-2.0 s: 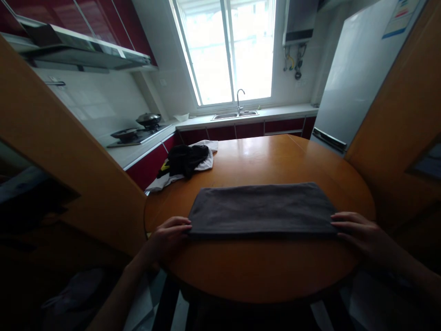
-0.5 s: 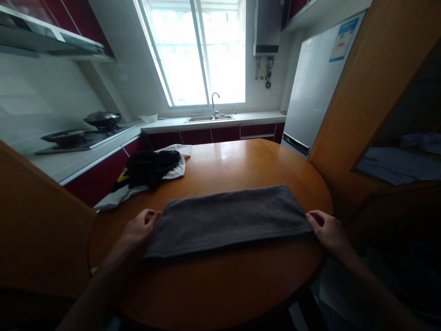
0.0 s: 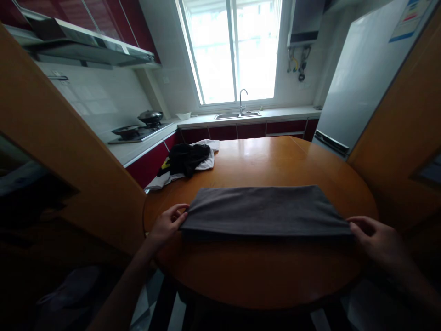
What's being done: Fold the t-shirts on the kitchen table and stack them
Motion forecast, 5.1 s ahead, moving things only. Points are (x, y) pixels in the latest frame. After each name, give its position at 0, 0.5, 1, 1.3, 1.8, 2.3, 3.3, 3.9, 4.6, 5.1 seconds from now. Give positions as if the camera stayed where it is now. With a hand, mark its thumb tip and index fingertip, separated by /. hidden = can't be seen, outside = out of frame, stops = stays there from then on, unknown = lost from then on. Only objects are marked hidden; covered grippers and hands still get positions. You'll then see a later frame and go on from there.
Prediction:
left hand: (190, 214)/(190, 209) (216, 195)/(217, 187) (236, 192)/(236, 181) (256, 199)/(256, 187) (257, 200)/(259, 189) (257, 201)/(260, 189) (219, 201)/(220, 189) (269, 203)/(264, 190) stops
right hand: (348, 227)/(346, 225) (307, 197)/(304, 188) (273, 192)/(274, 180) (261, 197)/(262, 185) (269, 195)/(272, 183) (296, 191)/(304, 183) (306, 195)/(307, 184) (329, 198)/(328, 198) (323, 198)/(323, 192) (312, 177)/(311, 168)

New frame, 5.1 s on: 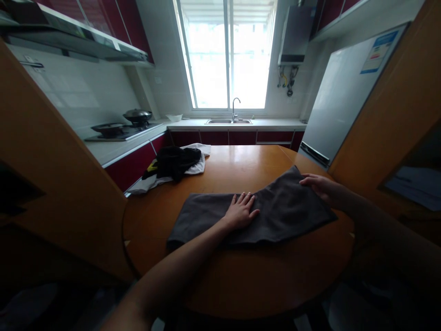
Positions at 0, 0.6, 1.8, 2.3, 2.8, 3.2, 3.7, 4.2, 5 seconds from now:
dark gray t-shirt: (255, 219) (256, 217) (255, 217) (254, 214) (255, 214) (238, 212) (216, 211) (213, 220) (213, 222)
left hand: (258, 210)/(255, 197) (259, 208)/(257, 194) (251, 203)/(248, 192) (249, 215)/(249, 201) (251, 220)/(250, 205) (231, 169)/(241, 174) (200, 198)/(205, 181) (191, 213)/(195, 204) (200, 203)/(203, 193)
right hand: (299, 185)/(298, 177) (287, 178)/(291, 173) unknown

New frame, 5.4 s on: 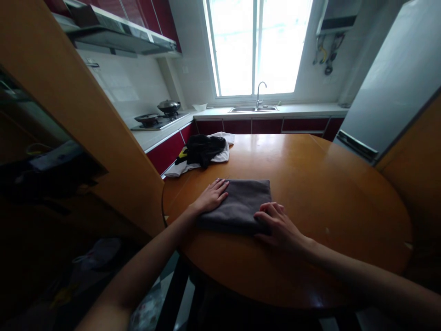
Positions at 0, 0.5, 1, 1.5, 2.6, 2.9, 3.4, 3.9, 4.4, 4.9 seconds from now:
dark gray t-shirt: (238, 206) (238, 207) (237, 206) (238, 207) (237, 208) (240, 206) (235, 206) (239, 208) (243, 201) (290, 178)
left hand: (228, 193)/(229, 183) (228, 194)/(229, 183) (228, 194)/(229, 183) (228, 193)/(230, 183) (231, 197)/(233, 185) (239, 213)/(243, 196) (217, 188)/(216, 180) (217, 192)/(213, 196) (222, 188)/(217, 188) (269, 166)/(263, 169)
right hand: (257, 235)/(255, 218) (265, 226)/(258, 223) (271, 229)/(259, 208) (269, 229)/(260, 209) (247, 207)/(250, 191) (242, 210)/(245, 193) (244, 207)/(244, 193) (266, 191)/(271, 198) (271, 192)/(274, 195) (312, 175)/(316, 177)

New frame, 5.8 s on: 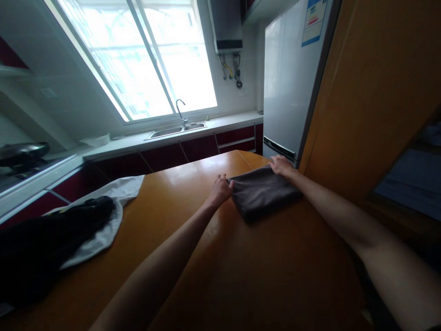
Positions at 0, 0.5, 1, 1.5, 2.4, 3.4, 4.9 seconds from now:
white t-shirt: (110, 214) (110, 214) (110, 214) (110, 214) (110, 214) (110, 214) (104, 226)
black t-shirt: (48, 242) (48, 242) (48, 242) (48, 242) (48, 242) (48, 242) (34, 259)
left hand: (237, 183)/(231, 178) (243, 191)/(236, 182) (250, 219)/(260, 206) (262, 220)/(261, 201) (167, 258)/(175, 245) (152, 285)/(161, 266) (0, 301)/outside
right hand: (267, 166)/(270, 162) (274, 168)/(278, 167) (279, 175)/(284, 175) (282, 174)/(286, 170) (235, 217)/(237, 200) (173, 287)/(180, 261) (96, 263)/(95, 254)

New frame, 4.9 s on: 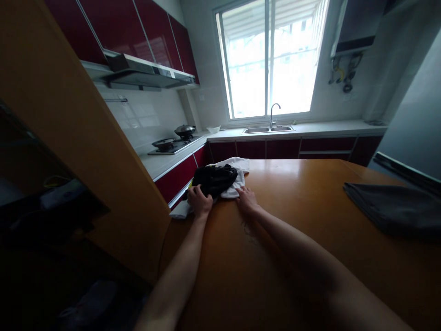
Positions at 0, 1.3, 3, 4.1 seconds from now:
white t-shirt: (234, 179) (272, 192) (317, 242) (268, 236)
black t-shirt: (212, 181) (235, 184) (209, 186) (213, 188)
left hand: (207, 193)/(202, 183) (262, 195)/(264, 183) (238, 186)/(239, 173) (245, 212)/(248, 200)
right hand: (239, 198)/(237, 193) (305, 224)/(298, 230) outside/(433, 295) (309, 244)/(300, 238)

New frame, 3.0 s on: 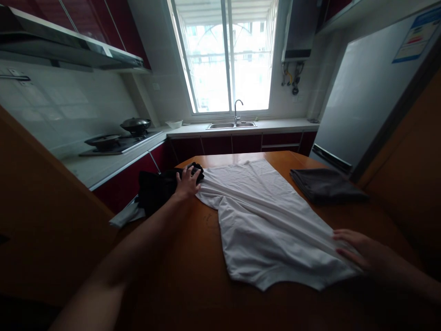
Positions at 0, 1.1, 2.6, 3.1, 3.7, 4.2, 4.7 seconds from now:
white t-shirt: (269, 222) (230, 227) hidden (237, 239) (239, 238) (243, 251) (234, 245)
black t-shirt: (165, 188) (168, 189) (166, 193) (171, 179) stops
left hand: (200, 184)/(200, 171) (205, 208)/(210, 196) (193, 197)/(195, 189) (197, 178)/(194, 176) (262, 194)/(267, 183) (250, 175)/(257, 175) (201, 175)/(205, 168)
right hand: (339, 250)/(335, 240) (260, 225)/(254, 222) unknown

